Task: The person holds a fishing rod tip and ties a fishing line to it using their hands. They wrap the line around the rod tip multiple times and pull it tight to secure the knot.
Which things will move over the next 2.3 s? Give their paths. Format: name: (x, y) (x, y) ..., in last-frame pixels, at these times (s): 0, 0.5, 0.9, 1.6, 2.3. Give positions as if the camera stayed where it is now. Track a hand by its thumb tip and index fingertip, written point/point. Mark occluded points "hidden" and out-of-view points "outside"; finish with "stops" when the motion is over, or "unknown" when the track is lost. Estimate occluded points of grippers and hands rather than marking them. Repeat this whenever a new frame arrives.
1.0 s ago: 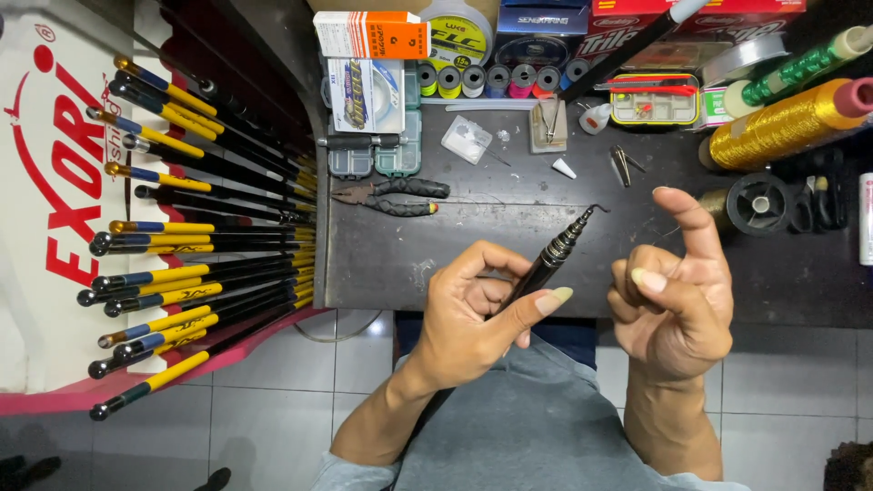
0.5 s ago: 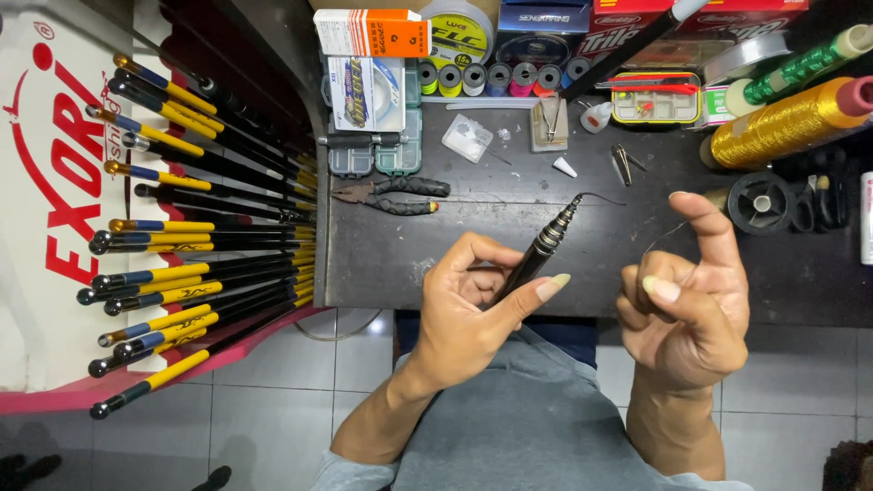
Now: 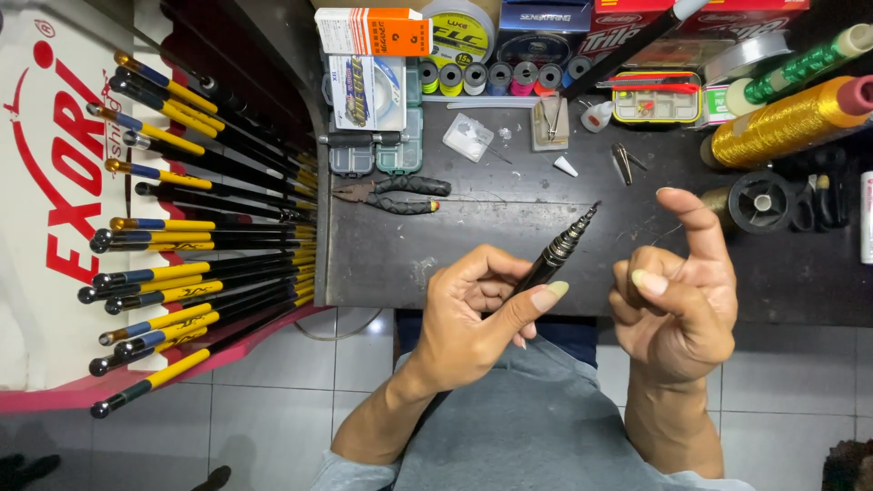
black telescopic fishing rod: (529, 282) (522, 282) (523, 276) (510, 265) (528, 272)
thin fishing line: (664, 236) (658, 237) (664, 235) (635, 244) (632, 244)
left hand: (554, 298)/(534, 286) (555, 305)/(531, 265) (544, 289)/(539, 265) (542, 277)/(506, 259) (532, 282)/(548, 257)
right hand: (649, 281)/(666, 196) (656, 270)/(673, 182) (664, 271)/(681, 182) (667, 281)/(696, 179) (659, 277)/(688, 180)

